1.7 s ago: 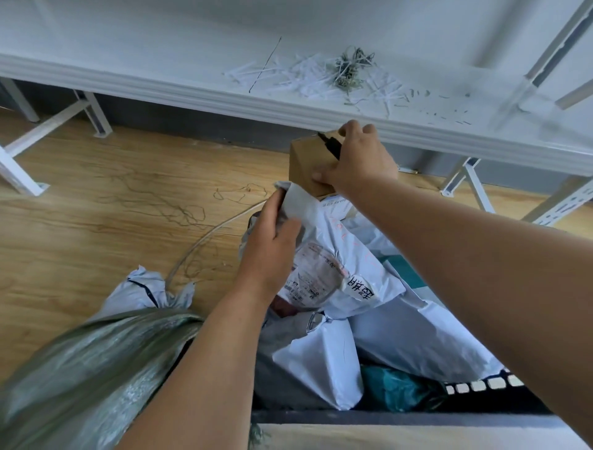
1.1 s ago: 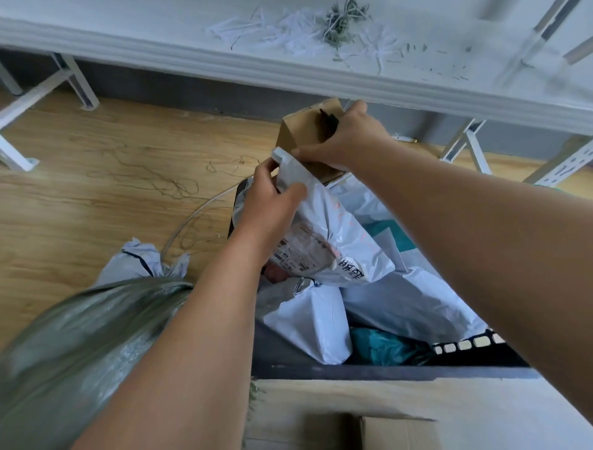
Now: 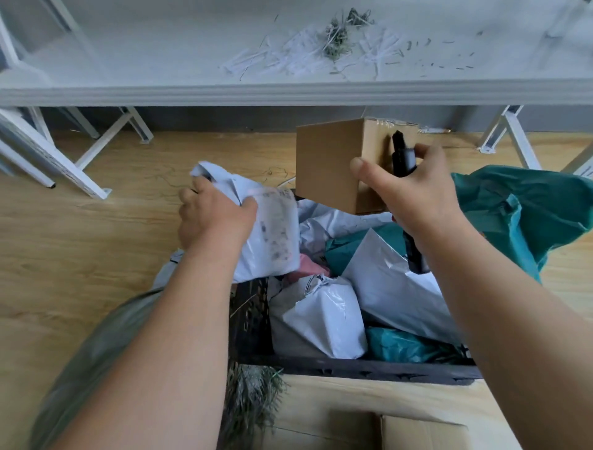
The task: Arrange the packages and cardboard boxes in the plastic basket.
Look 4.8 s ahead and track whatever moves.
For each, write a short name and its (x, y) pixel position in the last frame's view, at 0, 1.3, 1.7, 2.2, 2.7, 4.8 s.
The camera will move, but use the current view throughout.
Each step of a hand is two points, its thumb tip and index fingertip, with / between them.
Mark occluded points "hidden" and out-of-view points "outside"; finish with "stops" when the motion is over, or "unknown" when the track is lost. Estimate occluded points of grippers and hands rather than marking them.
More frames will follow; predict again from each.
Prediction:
black utility knife: (409, 199) (398, 277) (425, 291) (410, 314) (393, 306) (452, 265)
small taped brown cardboard box: (352, 165) (318, 270) (326, 283) (328, 302) (332, 315) (323, 323)
tan cardboard box with white label: (424, 434) (424, 434) (424, 434) (424, 434) (424, 434) (357, 293)
left hand: (250, 197)/(196, 181) (232, 232)/(247, 227) (335, 291)/(327, 254) (339, 337)/(341, 262) (333, 356)/(340, 284) (353, 348)/(339, 216)
right hand: (356, 157)/(404, 143) (338, 287)/(346, 265) (367, 283)/(373, 257) (358, 295)/(368, 284) (367, 308)/(371, 294) (401, 242)/(410, 258)

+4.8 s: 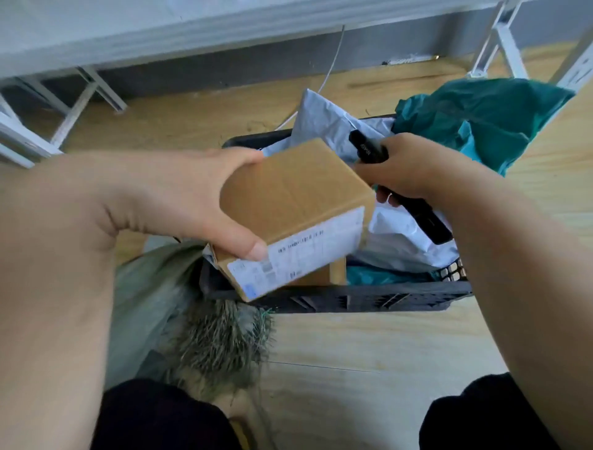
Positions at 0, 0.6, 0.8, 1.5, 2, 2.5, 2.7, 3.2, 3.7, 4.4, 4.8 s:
black utility knife: (400, 186) (354, 168) (314, 185) (197, 207) (171, 234) (172, 239) (167, 238) (169, 179) (367, 149) (395, 180) (442, 132)
tan cardboard box with white label: (292, 218) (295, 183) (284, 200) stops
crumpled grey mailer bag with black strip: (166, 237) (166, 237) (166, 237) (166, 237) (166, 237) (168, 261) (168, 264) (142, 123) (281, 113) (313, 173) (376, 188)
green woven burlap sack: (162, 311) (162, 311) (162, 311) (172, 302) (263, 355) stops
left hand: (277, 263)/(274, 146) (274, 185)/(259, 141) (251, 190)/(259, 163) (192, 267)/(184, 232) (171, 281)/(171, 284) (172, 271)/(167, 254) (161, 264)/(154, 255) (76, 124)/(79, 104) (225, 43)/(232, 24) (317, 139)/(309, 107) (364, 166)/(372, 114)
right hand: (349, 169)/(360, 184) (321, 144)/(319, 149) (285, 172)/(278, 161) (168, 198)/(162, 190) (153, 237)/(149, 236) (152, 242)/(153, 240) (149, 240)/(146, 240) (143, 164)/(128, 153) (315, 110)/(340, 95) (335, 138)/(367, 121) (410, 149)/(413, 133)

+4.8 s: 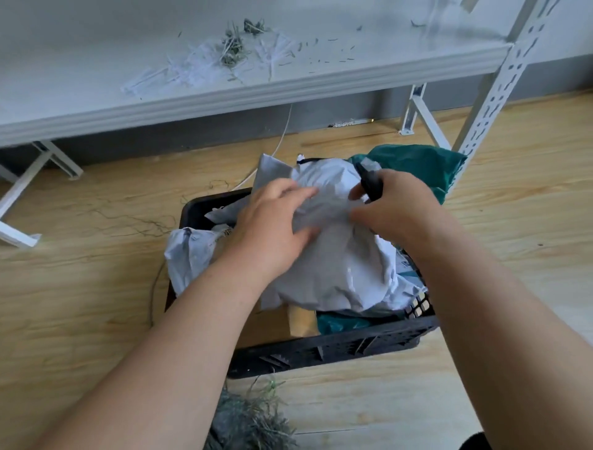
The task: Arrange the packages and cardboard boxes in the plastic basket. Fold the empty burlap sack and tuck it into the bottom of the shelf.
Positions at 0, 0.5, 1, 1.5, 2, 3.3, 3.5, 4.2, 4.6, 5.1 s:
black utility knife: (374, 188) (344, 239) (341, 222) (277, 261) (248, 320) hidden hidden hidden hidden hidden
crumpled grey mailer bag with black strip: (332, 237) (327, 253) (325, 245) (315, 199) stops
green woven burlap sack: (246, 422) (246, 422) (246, 422) (246, 422) outside (259, 353) (260, 293) (331, 118) (413, 35) outside
black plastic basket: (306, 278) (306, 278) (306, 278) (329, 226) (305, 285) stops
left hand: (314, 221)/(315, 176) (320, 277)/(321, 219) (306, 337)/(327, 259) (248, 296)/(247, 294) (193, 430)/(203, 404) outside unknown
right hand: (350, 204)/(352, 189) (326, 265)/(342, 214) (323, 248)/(333, 206) (259, 275)/(265, 266) (236, 333)/(243, 331) unknown

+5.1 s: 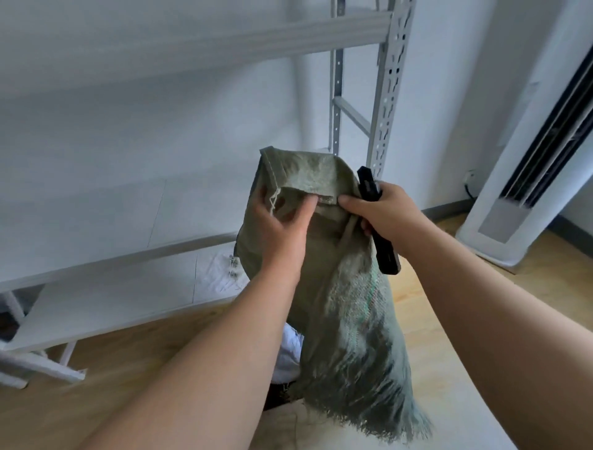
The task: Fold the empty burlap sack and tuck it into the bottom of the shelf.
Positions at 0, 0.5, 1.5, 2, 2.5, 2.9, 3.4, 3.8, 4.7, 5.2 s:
black utility knife: (378, 221) (345, 177) (384, 69) (287, 154) (415, 163) (589, 199) outside outside (558, 201) (566, 196)
green woven burlap sack: (329, 288) (281, 302) (214, 249) (172, 313) (238, 276) (434, 276) outside outside (564, 212) (560, 179)
left hand: (315, 192)/(280, 185) (283, 155)/(281, 156) (198, 124)/(174, 125) (227, 130)/(242, 121) (234, 206)/(213, 204) (461, 193)/(454, 196) (569, 221)/(560, 221) outside/(587, 203) (532, 193)/(530, 193) (499, 155)/(497, 158)
right hand: (341, 199)/(359, 205) (292, 157)/(316, 126) (336, 15)/(360, 22) (223, 137)/(244, 126) (385, 127)/(393, 139) (573, 162)/(571, 166) outside outside (534, 185)/(547, 181) (565, 209)/(572, 208)

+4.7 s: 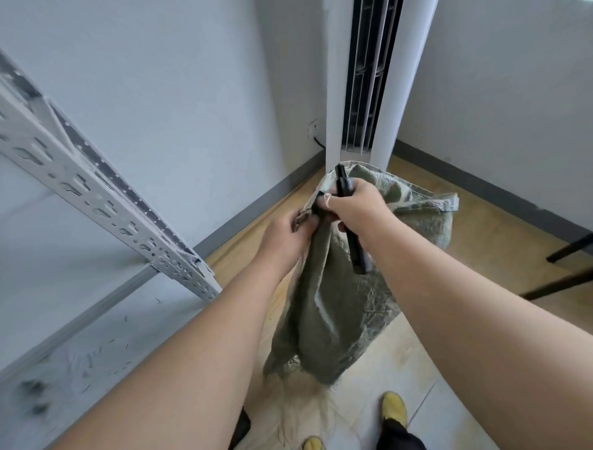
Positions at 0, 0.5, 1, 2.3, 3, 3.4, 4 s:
black utility knife: (351, 219) (368, 185) (326, 105) (301, 167) (336, 250) (301, 232) (299, 243)
green woven burlap sack: (343, 278) (328, 212) (274, 160) (257, 182) (276, 259) (278, 265) (268, 256)
left hand: (320, 217)/(320, 214) (282, 151)/(284, 153) (200, 127)/(198, 129) (222, 220)/(224, 213) (266, 317)/(266, 315) (247, 281)/(248, 278) (272, 285)/(259, 283)
right hand: (321, 200)/(332, 194) (371, 206)/(378, 197) (320, 127)/(328, 116) (305, 170)/(299, 169) (328, 254)/(321, 258) (298, 235)/(296, 232) (287, 245)/(294, 238)

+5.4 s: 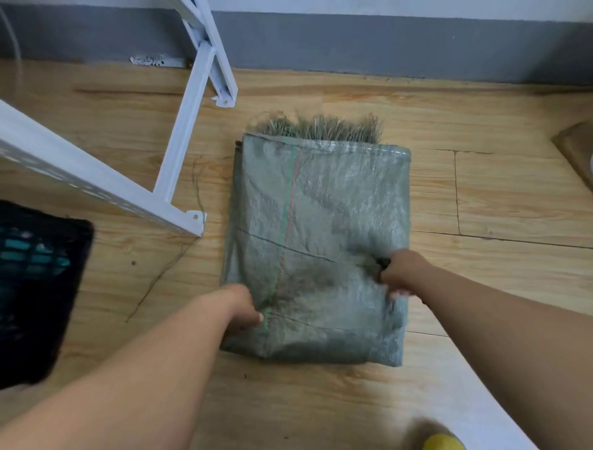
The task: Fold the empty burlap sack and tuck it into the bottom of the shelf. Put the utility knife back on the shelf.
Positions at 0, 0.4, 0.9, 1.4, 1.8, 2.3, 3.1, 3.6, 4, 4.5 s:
black utility knife: (385, 265) (386, 276) (366, 300) (382, 159) (404, 244) (378, 269) (295, 238) (292, 245) (297, 240) (287, 261)
green woven burlap sack: (320, 246) (314, 266) (306, 290) (300, 153) (299, 214) (303, 221) (244, 145) stops
left hand: (263, 311)/(251, 311) (288, 274)/(251, 271) (282, 270)/(285, 284) (229, 142)/(234, 139) (247, 234)/(233, 245) (277, 266)/(270, 237) (242, 242)/(227, 203) (230, 238)/(216, 207) (276, 233)/(276, 231) (276, 255)/(279, 277)
right hand: (385, 273)/(385, 272) (364, 245)/(368, 258) (335, 256)/(345, 277) (387, 91)/(367, 116) (369, 202)/(381, 219) (371, 218)/(373, 252) (264, 222)/(271, 214) (259, 226)/(267, 223) (287, 211)/(280, 213) (284, 237)/(270, 247)

